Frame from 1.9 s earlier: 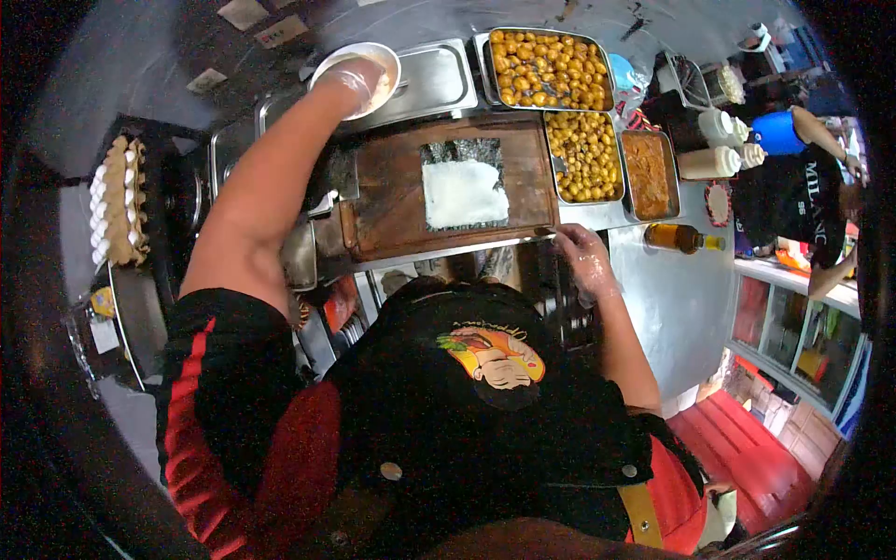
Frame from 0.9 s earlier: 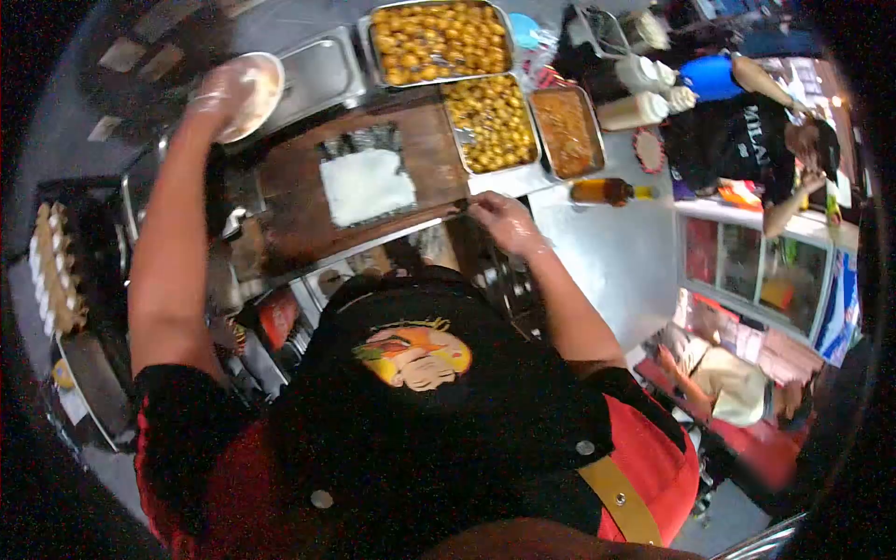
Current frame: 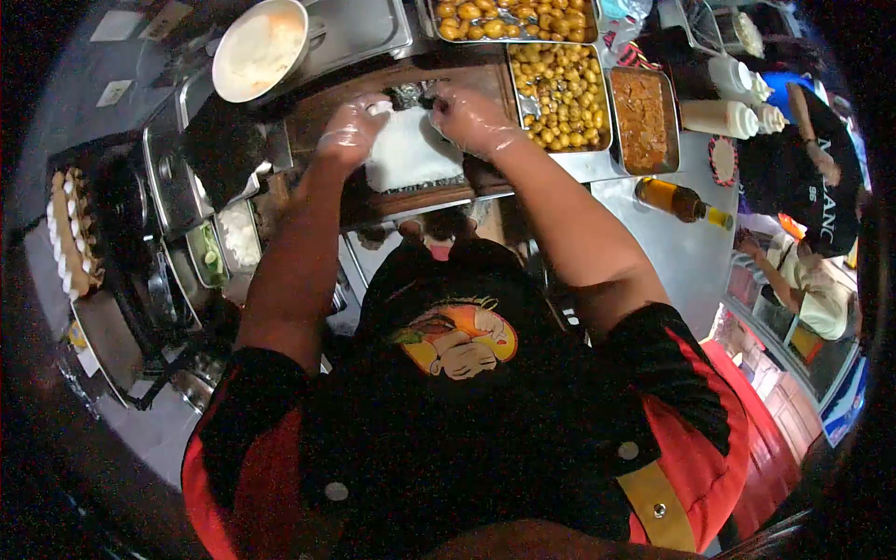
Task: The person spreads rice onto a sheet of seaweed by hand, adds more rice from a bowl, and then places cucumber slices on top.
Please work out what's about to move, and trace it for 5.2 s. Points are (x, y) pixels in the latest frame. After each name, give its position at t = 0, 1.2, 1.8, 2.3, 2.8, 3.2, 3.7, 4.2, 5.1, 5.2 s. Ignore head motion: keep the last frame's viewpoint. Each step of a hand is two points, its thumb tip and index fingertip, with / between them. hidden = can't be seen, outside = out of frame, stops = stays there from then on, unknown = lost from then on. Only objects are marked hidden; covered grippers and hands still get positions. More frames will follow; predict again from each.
clump of white rice: (379, 108) (358, 122) (358, 121) (364, 121) (367, 118) hidden hidden hidden hidden hidden
left hand: (392, 107)/(391, 96) (380, 145)/(353, 107) (382, 144)/(351, 109) (382, 141)/(353, 103) (382, 141)/(353, 103) (425, 112)/(424, 67) (449, 115)/(465, 77) (474, 110)/(484, 72) (508, 118)/(513, 75) (457, 115)/(454, 75)
right hand: (431, 114)/(430, 94) (358, 116)/(359, 105) (355, 118)/(358, 106) (368, 118)/(366, 108) (379, 112)/(376, 98) (490, 113)/(493, 92) (518, 119)/(518, 101) (529, 119)/(531, 97) (535, 124)/(536, 108) (531, 124)/(531, 111)

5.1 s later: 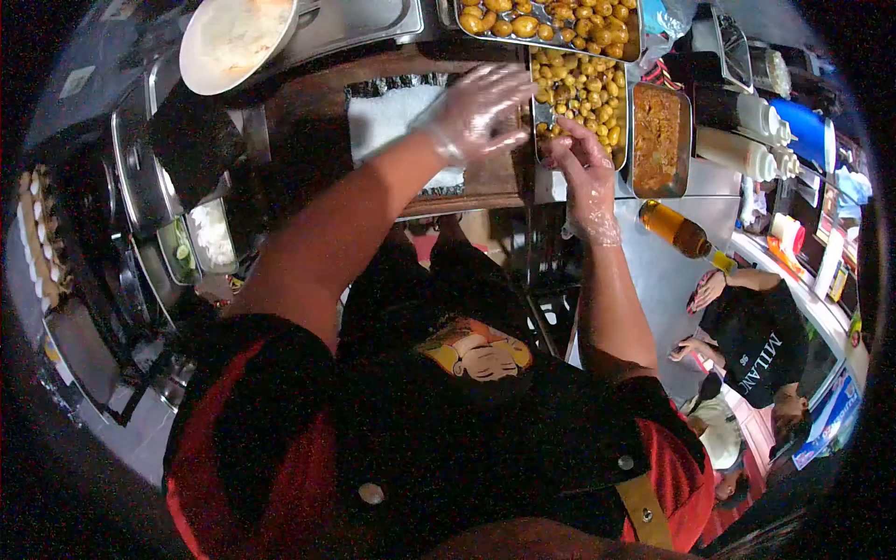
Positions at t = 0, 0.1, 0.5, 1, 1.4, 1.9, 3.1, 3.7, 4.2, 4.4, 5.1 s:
left hand: (525, 130)/(538, 82) (467, 121)/(471, 74) (394, 119)/(396, 75) (408, 115)/(435, 79) (425, 117)/(453, 82) (475, 111)/(483, 58) (443, 153)/(429, 103) (455, 182)/(453, 130) (213, 43)/(218, 34) (240, 12)/outside (277, 17)/(280, 10)
right hand: (553, 140)/(555, 121) (548, 139)/(548, 122) (470, 119)/(469, 90) (465, 114)/(470, 75) (468, 112)/(473, 76) (489, 96)/(499, 63) (449, 137)/(472, 87) (450, 160)/(465, 106) stops

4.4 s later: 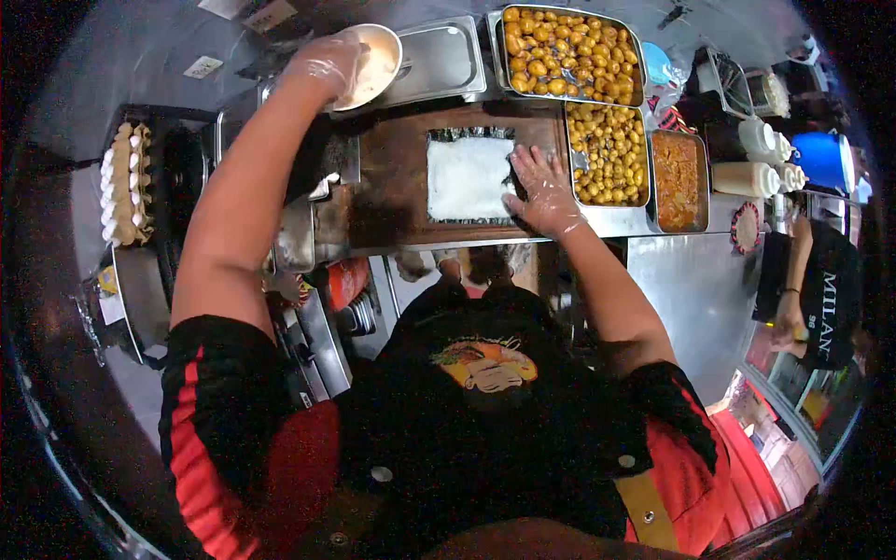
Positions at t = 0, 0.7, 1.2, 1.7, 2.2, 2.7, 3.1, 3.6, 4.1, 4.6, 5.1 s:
clump of white rice: hidden hidden hidden (351, 56) (500, 176) (498, 180) (497, 173) (503, 169) (501, 155) hidden hidden
left hand: (356, 56)/(360, 44) (380, 66)/(380, 62) (391, 68)/(382, 63) (364, 59)/(362, 49) (511, 179)/(513, 172) (495, 176)/(496, 168) (500, 175)/(493, 165) (505, 156)/(500, 153) (499, 145)/(495, 145) (481, 148)/(481, 149) (422, 109)/(419, 103)
right hand: (509, 194)/(515, 151) (508, 194)/(514, 150) (509, 192)/(513, 150) (511, 189)/(514, 152) (525, 179)/(524, 166) (505, 185)/(508, 172) (504, 179)/(507, 174) (511, 180)/(512, 170) (506, 153)/(511, 145) (512, 153)/(515, 150) (516, 152)/(515, 144)

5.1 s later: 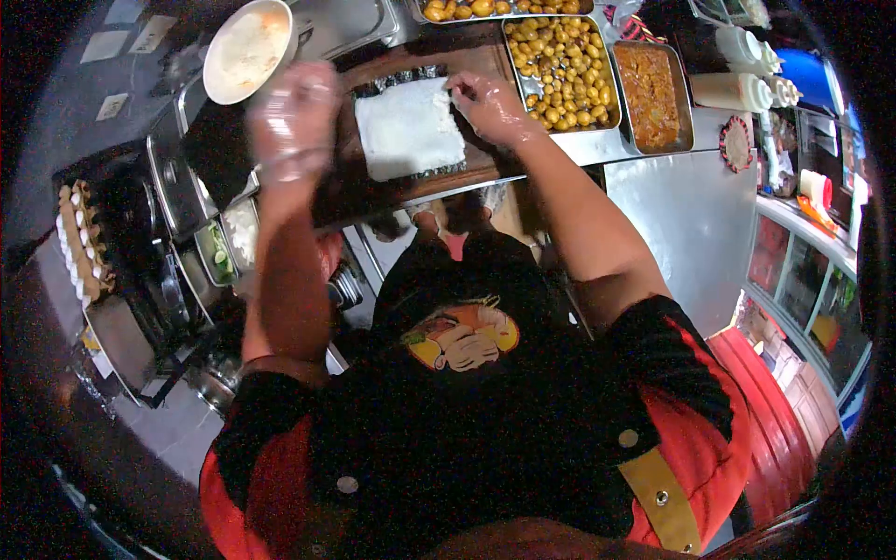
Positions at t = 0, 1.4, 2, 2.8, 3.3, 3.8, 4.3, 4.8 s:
left hand: (320, 71)/(319, 65) (445, 150)/(444, 100) (444, 162)/(430, 106) (448, 146)/(438, 94) (444, 141)/(445, 90) (458, 172)/(447, 112) (442, 163)/(442, 110) (439, 132)/(435, 84)
right hand: (451, 89)/(450, 81) (443, 138)/(454, 88) (442, 156)/(457, 108) (443, 135)/(457, 89) (443, 131)/(455, 84) (449, 151)/(459, 100) (441, 156)/(452, 103) (439, 125)/(455, 80)

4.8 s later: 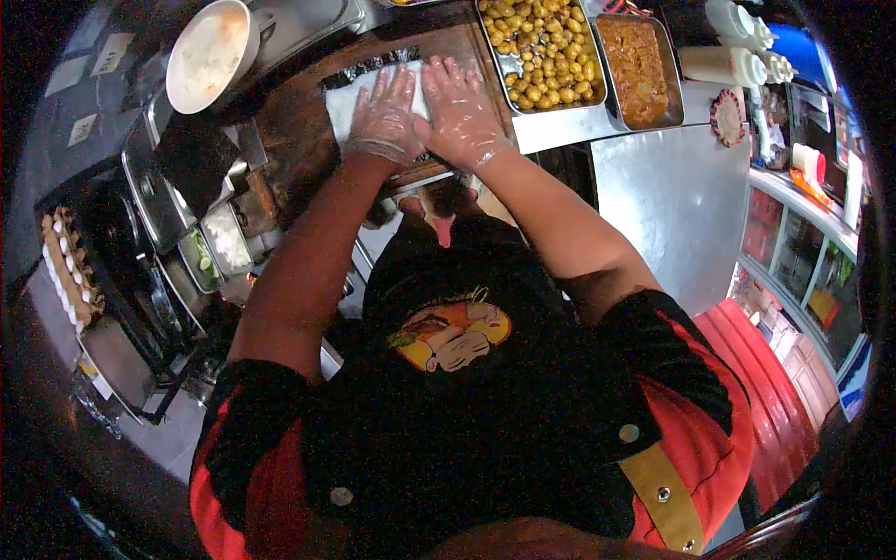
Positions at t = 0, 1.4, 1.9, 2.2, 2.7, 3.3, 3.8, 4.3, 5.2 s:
left hand: (415, 118)/(408, 68) (328, 187)/(312, 156) (300, 203)/(288, 178) (333, 180)/(314, 154) (391, 143)/(349, 108) (366, 116)/(331, 84) (348, 121)/(325, 82) stops
right hand: (414, 111)/(428, 63) (327, 113)/(322, 62) (279, 136)/(265, 111) (381, 193)/(373, 184) (544, 174)/(541, 164) (368, 103)/(370, 42) (342, 99)/(354, 35) (340, 90)/(363, 33) (334, 93)/(362, 32)

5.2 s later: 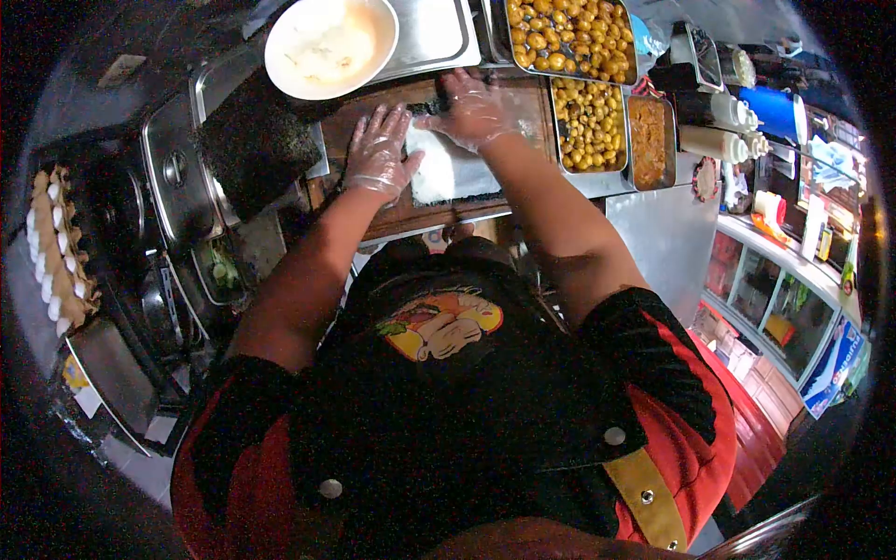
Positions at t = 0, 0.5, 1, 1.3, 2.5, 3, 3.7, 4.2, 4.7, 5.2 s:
left hand: (421, 151)/(407, 107) (422, 148)/(412, 104) (431, 147)/(429, 106) (423, 145)/(414, 104) (448, 150)/(413, 111) (452, 153)/(424, 114) (450, 173)/(429, 123) (388, 251)/(386, 245) (229, 246)/(228, 245) (231, 248)/(229, 247)
right hand: (418, 122)/(448, 70) (425, 106)/(449, 71) (433, 125)/(444, 70) (432, 108)/(447, 69) (566, 179)/(565, 159) (564, 203)/(562, 184) (495, 237)/(499, 217) (514, 214)/(519, 196) (507, 214)/(509, 198) (528, 223)/(533, 211)

